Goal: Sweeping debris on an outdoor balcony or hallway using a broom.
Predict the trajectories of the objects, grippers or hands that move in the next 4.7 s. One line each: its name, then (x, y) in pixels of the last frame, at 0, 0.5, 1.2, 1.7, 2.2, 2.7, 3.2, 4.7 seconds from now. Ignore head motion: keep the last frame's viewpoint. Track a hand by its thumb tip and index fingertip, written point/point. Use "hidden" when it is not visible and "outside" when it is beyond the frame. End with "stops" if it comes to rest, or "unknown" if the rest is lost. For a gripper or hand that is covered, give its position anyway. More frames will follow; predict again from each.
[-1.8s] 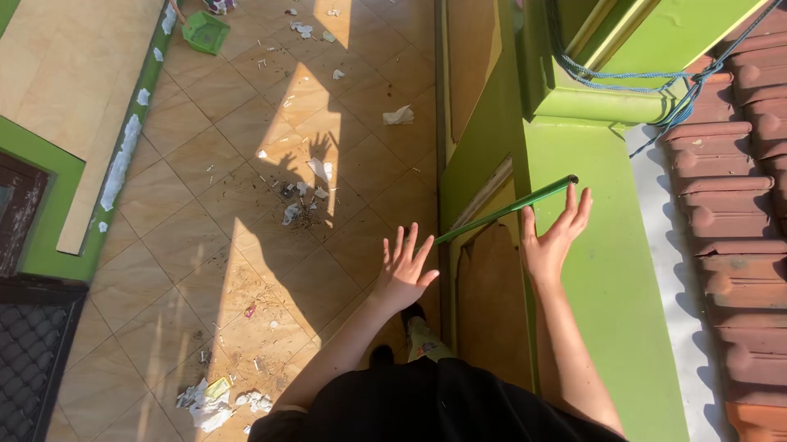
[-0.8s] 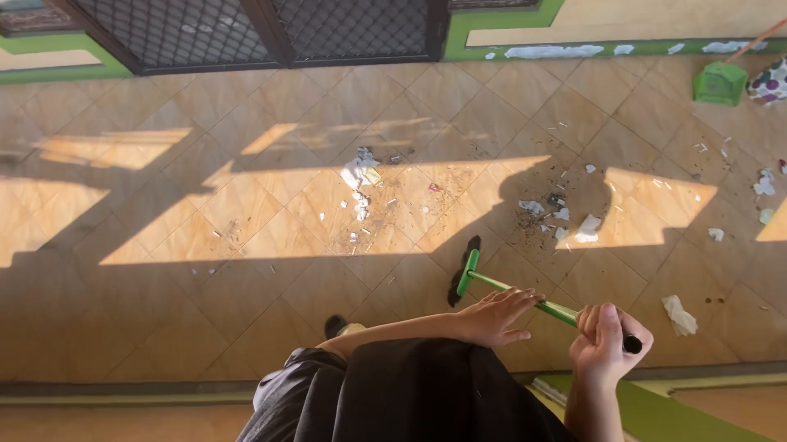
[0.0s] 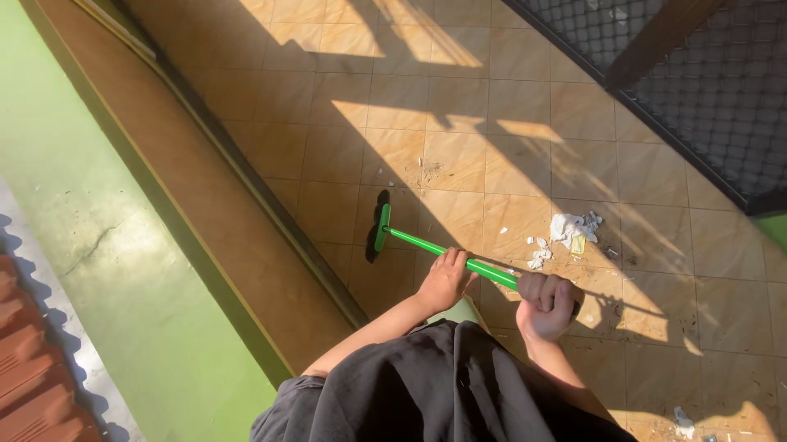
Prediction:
green broom with black bristles: (428, 247) (378, 208) (367, 147) (305, 103) (316, 109) (323, 76) (325, 93) (451, 79)
left hand: (474, 276)/(467, 255) (383, 225)/(383, 213) (413, 169)/(410, 164) (343, 142)/(349, 124) (346, 153)/(360, 139) (348, 125)/(358, 117) (351, 135)/(362, 127) (458, 122)/(467, 118)
right hand: (565, 287)/(550, 310) (413, 171)/(418, 201) (437, 102)/(439, 120) (377, 72)/(372, 94) (353, 82)/(352, 100) (329, 72)/(329, 88) (367, 88)/(364, 104) (472, 41)/(467, 64)

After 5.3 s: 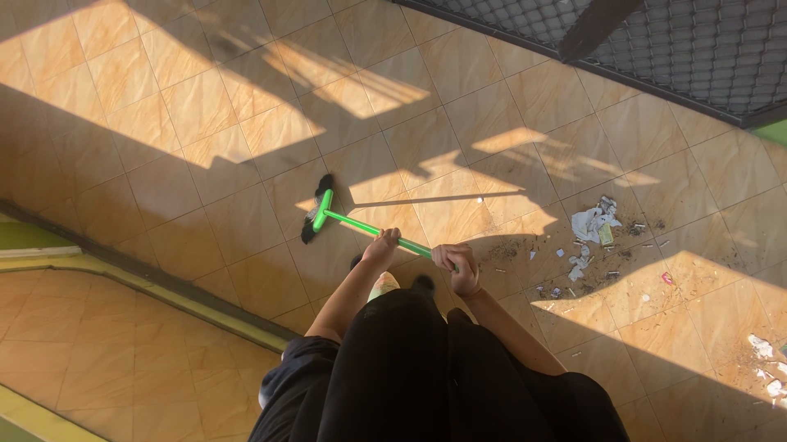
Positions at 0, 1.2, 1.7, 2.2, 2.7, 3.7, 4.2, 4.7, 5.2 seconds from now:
green broom with black bristles: (369, 230) (298, 211) (373, 190) (283, 173) (450, 161) (515, 151) (513, 131) (516, 141) (559, 101)
left hand: (394, 244)/(398, 236) (336, 230)/(339, 221) (402, 228)/(411, 216) (315, 202)/(323, 190) (462, 196)/(474, 180) (520, 192)/(530, 181) (517, 181)/(528, 170) (519, 185)/(528, 176) (551, 157)/(559, 150)
right hand: (449, 253)/(455, 267) (366, 219)/(374, 235) (367, 198)/(376, 212) (338, 193)/(347, 208) (491, 160)/(496, 180) (603, 166)/(603, 189) (619, 195)/(623, 210) (625, 169)/(627, 190) (640, 123)/(634, 140)

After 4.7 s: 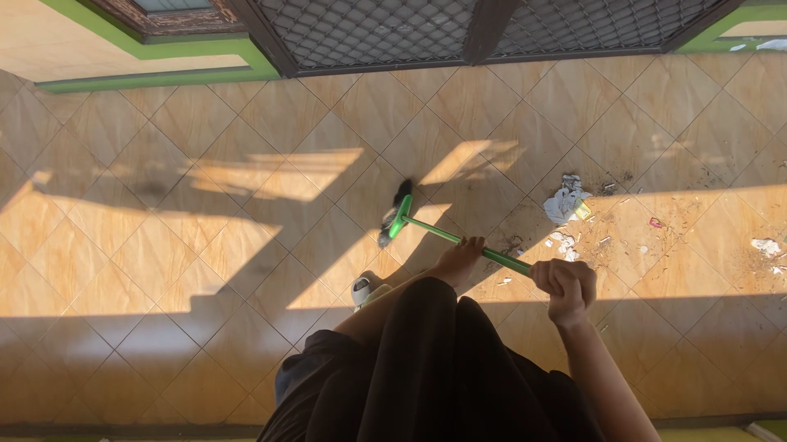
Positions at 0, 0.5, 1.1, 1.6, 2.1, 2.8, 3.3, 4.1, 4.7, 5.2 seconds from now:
green broom with black bristles: (450, 237) (470, 216) (423, 183) (447, 161) (391, 159) (397, 131) (387, 127) (398, 79) (562, 66) (453, 61)
left hand: (474, 256)/(479, 244) (488, 246)/(494, 236) (449, 214)/(456, 205) (471, 208)/(476, 199) (421, 194)/(422, 185) (426, 183)/(435, 171) (415, 164)/(424, 156) (414, 124)/(423, 116) (560, 111)/(566, 105) (459, 113)/(469, 104)
right hand: (558, 271)/(568, 291) (548, 277)/(550, 294) (513, 211)/(516, 232) (494, 222)/(496, 236) (481, 187)/(482, 206) (480, 198)/(492, 212) (475, 142)/(482, 156) (487, 87)/(493, 103) (596, 44)/(594, 67) (555, 70)/(553, 76)

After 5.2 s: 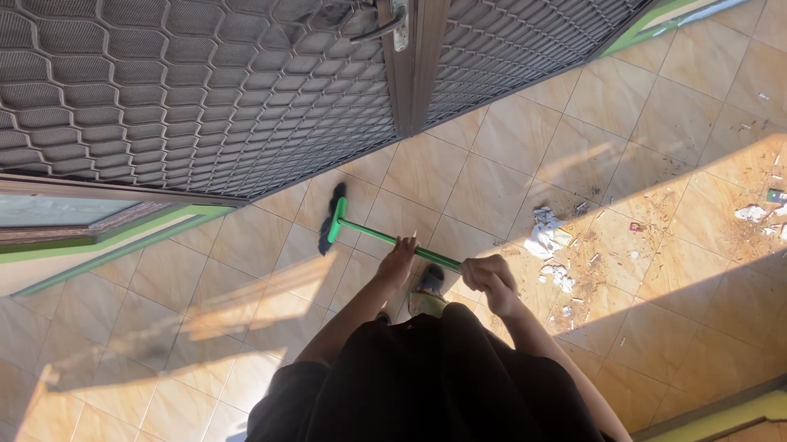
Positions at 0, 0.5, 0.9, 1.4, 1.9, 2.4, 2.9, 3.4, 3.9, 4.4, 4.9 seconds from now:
green broom with black bristles: (385, 238) (508, 242) (495, 243) (443, 216) (545, 196) (462, 242) (537, 232) (468, 300) (544, 256) (468, 304) (535, 267)
pile of crumpled white paper and debris: (545, 238) (545, 238) (545, 238) (545, 238) (545, 238) (545, 238) (651, 205) (671, 239) (672, 248) (672, 261) (682, 284)
left hand: (409, 254)/(416, 242) (519, 266)/(527, 261) (506, 268)/(514, 261) (455, 234)/(459, 224) (544, 228)/(551, 226) (451, 296)/(452, 289) (494, 278)/(491, 263) (434, 332)/(435, 322) (497, 291)/(492, 274) (435, 330)/(440, 326) (482, 293)/(484, 282)
right hand: (479, 270)/(480, 280) (589, 291)/(580, 304) (606, 336)/(602, 340) (548, 257)/(554, 271) (610, 245)/(592, 262) (520, 277)/(504, 297) (489, 290)/(473, 299) (500, 345)/(472, 350) (488, 313)/(473, 320) (497, 358)/(473, 369) (485, 343)/(459, 340)

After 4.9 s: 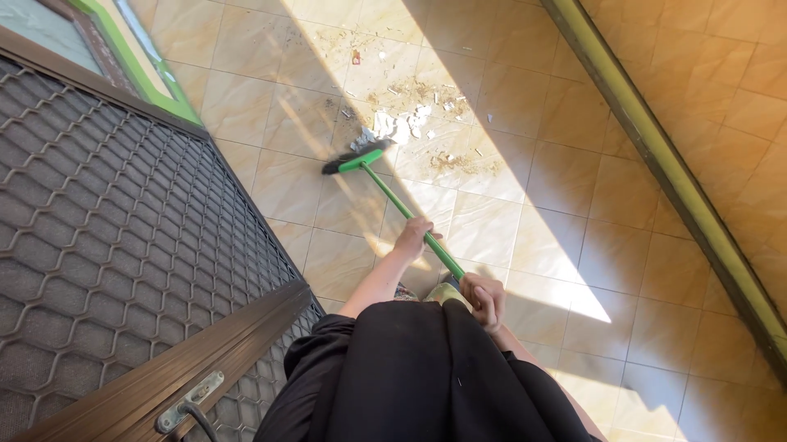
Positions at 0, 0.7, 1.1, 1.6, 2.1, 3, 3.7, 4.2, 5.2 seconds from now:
green broom with black bristles: (403, 210) (509, 269) (488, 216) (595, 277) (544, 170) (550, 141) (562, 145) (519, 105) (488, 104)
pile of crumpled white paper and debris: (387, 126) (389, 126) (389, 126) (389, 126) (389, 126) (389, 126) (389, 126) (468, 48) (460, 9)
left hand: (441, 235)/(430, 234) (532, 296)/(517, 289) (508, 246)/(496, 244) (582, 306)/(588, 298) (551, 207)/(547, 201) (556, 188)/(557, 181) (565, 201)/(559, 193) (536, 151)/(525, 150) (504, 150)/(501, 147)
right hand: (479, 286)/(483, 303) (594, 330)/(589, 349) (609, 301)/(596, 320) (635, 303)/(631, 316) (656, 219)/(640, 235) (650, 147)/(636, 171) (654, 139)/(641, 167) (632, 130)/(617, 156) (608, 138)/(594, 160)

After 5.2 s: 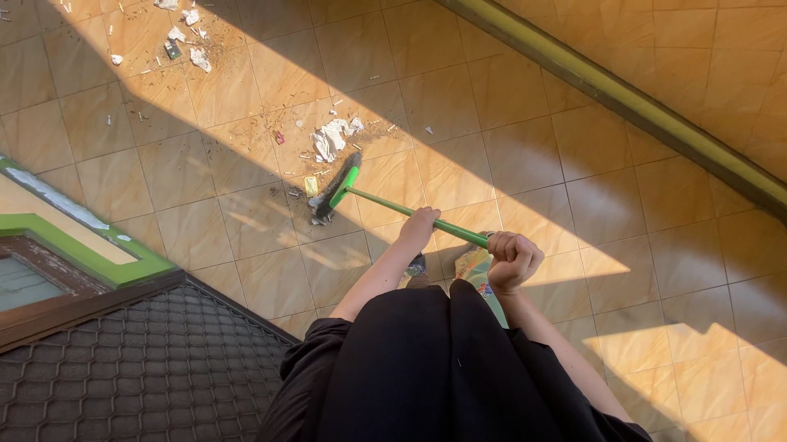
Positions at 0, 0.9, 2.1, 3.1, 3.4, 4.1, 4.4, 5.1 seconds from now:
green broom with black bristles: (402, 210) (487, 193) (569, 133) (468, 135) (523, 155) (516, 173) (491, 166) (553, 208)
left hand: (442, 222)/(438, 220) (512, 209)/(502, 209) (567, 157)/(567, 152) (495, 159)/(494, 155) (544, 199)/(541, 191) (535, 207)/(534, 200) (512, 208)/(512, 200) (551, 246)/(554, 238)
right hand: (521, 237)/(518, 261) (610, 221)/(603, 245) (708, 137)/(697, 164) (609, 126)/(602, 155) (684, 189)/(677, 226) (633, 184)/(618, 211) (664, 226)/(642, 250) (664, 256)/(640, 279)

